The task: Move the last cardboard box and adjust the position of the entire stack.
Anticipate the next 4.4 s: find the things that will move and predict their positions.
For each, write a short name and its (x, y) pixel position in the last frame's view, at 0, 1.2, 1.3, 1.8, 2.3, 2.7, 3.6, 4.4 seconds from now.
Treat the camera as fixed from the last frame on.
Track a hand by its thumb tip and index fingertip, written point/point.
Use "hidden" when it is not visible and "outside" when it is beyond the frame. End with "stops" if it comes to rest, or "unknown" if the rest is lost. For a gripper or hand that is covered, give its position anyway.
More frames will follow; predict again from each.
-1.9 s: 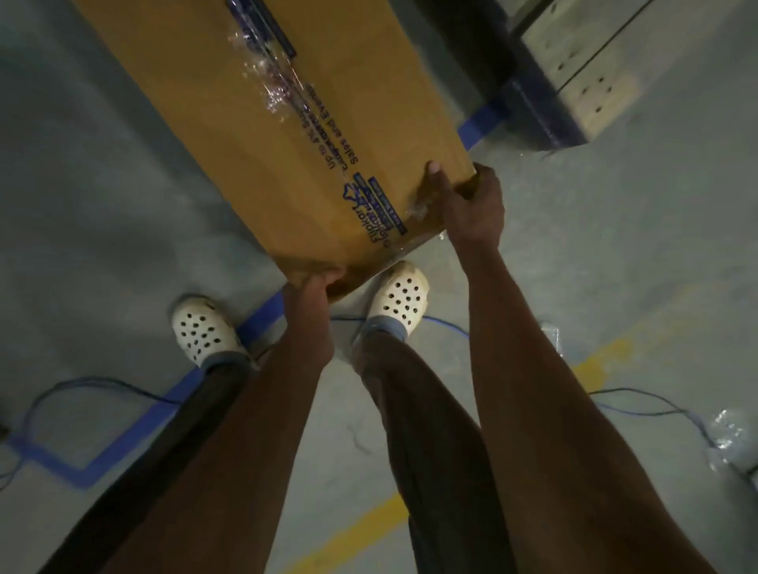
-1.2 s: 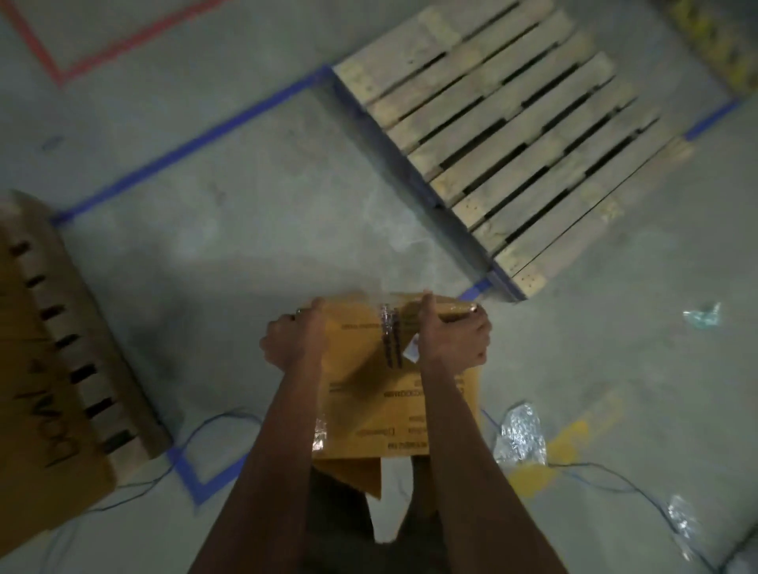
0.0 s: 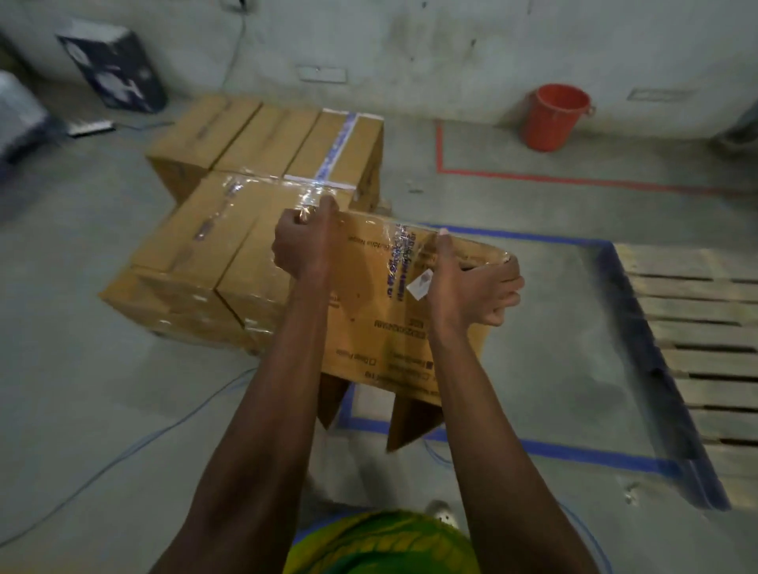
brown cardboard box with loose flaps: (388, 308) (107, 97) (121, 119) (144, 139) (165, 157) (124, 141) (65, 172) (123, 215)
left hand: (326, 195)/(317, 219) (193, 101)/(196, 85) (203, 142)/(210, 126) unknown

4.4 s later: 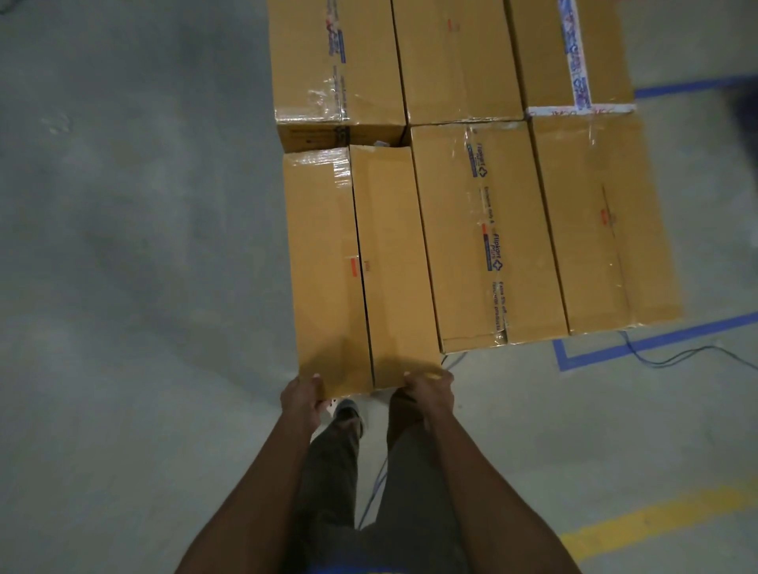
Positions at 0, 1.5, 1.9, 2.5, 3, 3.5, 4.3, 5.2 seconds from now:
brown cardboard box with loose flaps: (361, 266) (357, 245) (366, 244) (388, 238) (396, 235) (413, 237) (364, 257) (314, 251)
brown cardboard box with printed clear tape: (488, 234) (488, 234) (488, 234) (489, 228) (485, 232) (478, 230) (517, 210) (517, 210)
left hand: (322, 380)/(313, 381) (313, 358)/(303, 360) (341, 350)/(326, 335) (460, 357)/(444, 310) (459, 352)/(443, 306) (460, 353)/(444, 307) (312, 401)/(298, 385) (245, 349)/(254, 355)
right hand: (404, 374)/(435, 373) (392, 363)/(426, 357) (431, 358)/(437, 362) (512, 327)/(570, 336) (499, 333)/(551, 325) (525, 325)/(572, 315) (364, 385)/(357, 357) (276, 346)/(274, 318)

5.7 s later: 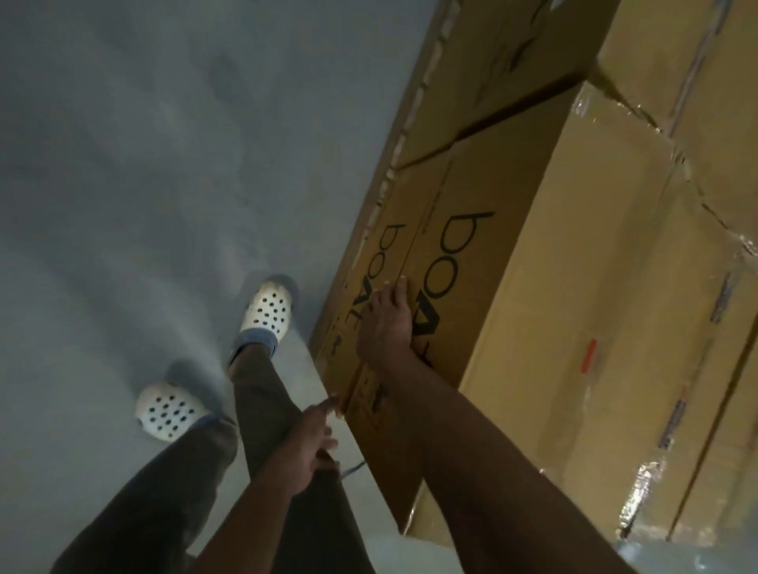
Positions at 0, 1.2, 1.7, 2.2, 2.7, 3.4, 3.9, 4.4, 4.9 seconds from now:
brown cardboard box with loose flaps: (533, 320) (542, 278) (603, 208) (603, 208) (603, 208) (542, 327) (520, 337) (532, 311) (532, 311)
left hand: (344, 399)/(338, 409) (374, 169)/(387, 160) (440, 27)/(450, 35) outside/(524, 1) (487, 7)/(478, 26) (536, 265)/(507, 220) (495, 305)/(495, 241) (584, 341)/(560, 281) outside/(624, 552)
right hand: (360, 330)/(374, 294) (444, 148)/(469, 112) outside outside outside (527, 215)/(592, 200) (504, 226)/(583, 204) (628, 407)/(666, 426) outside

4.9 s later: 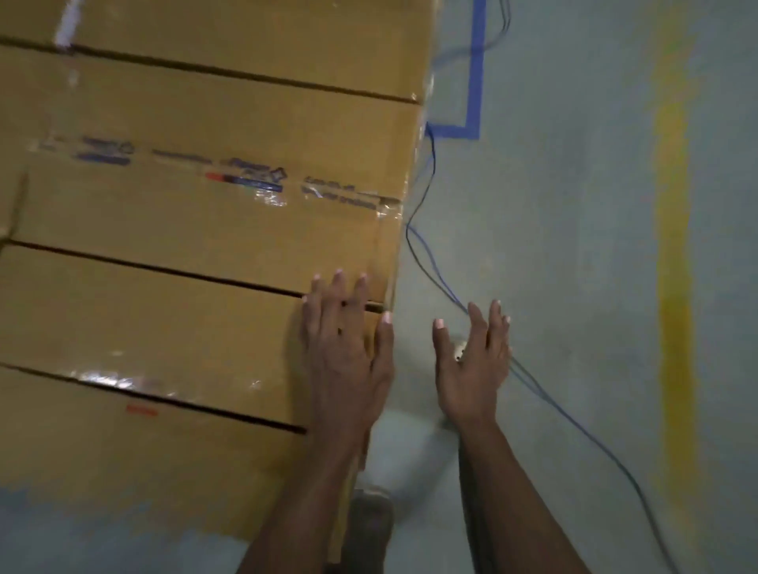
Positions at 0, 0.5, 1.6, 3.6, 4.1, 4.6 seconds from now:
left hand: (384, 315)/(362, 277) (399, 281)/(370, 234) (396, 282)/(371, 242) (441, 84)/(410, 55) outside outside
right hand: (442, 323)/(472, 304) (429, 311)/(436, 309) (391, 333)/(373, 345) (474, 140)/(470, 174) outside outside/(377, 13)

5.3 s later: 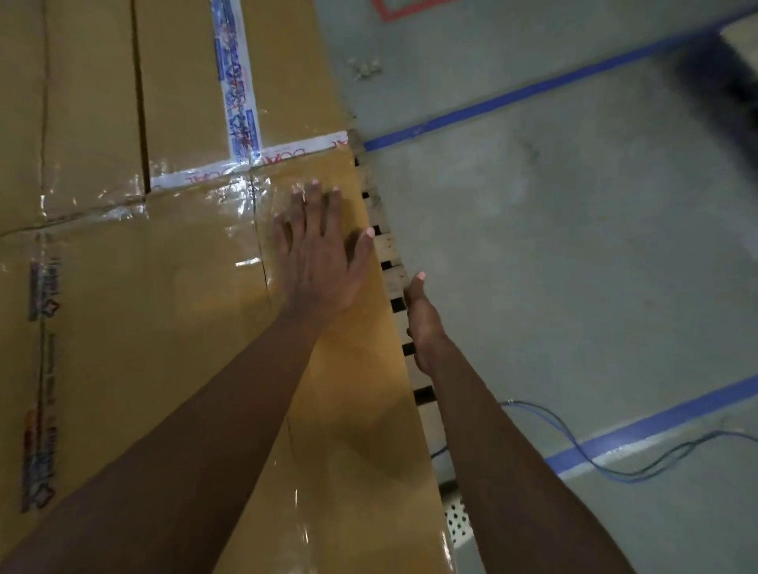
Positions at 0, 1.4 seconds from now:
left hand: (364, 230)/(330, 192) outside
right hand: (420, 270)/(405, 291) (55, 461)/(89, 394)

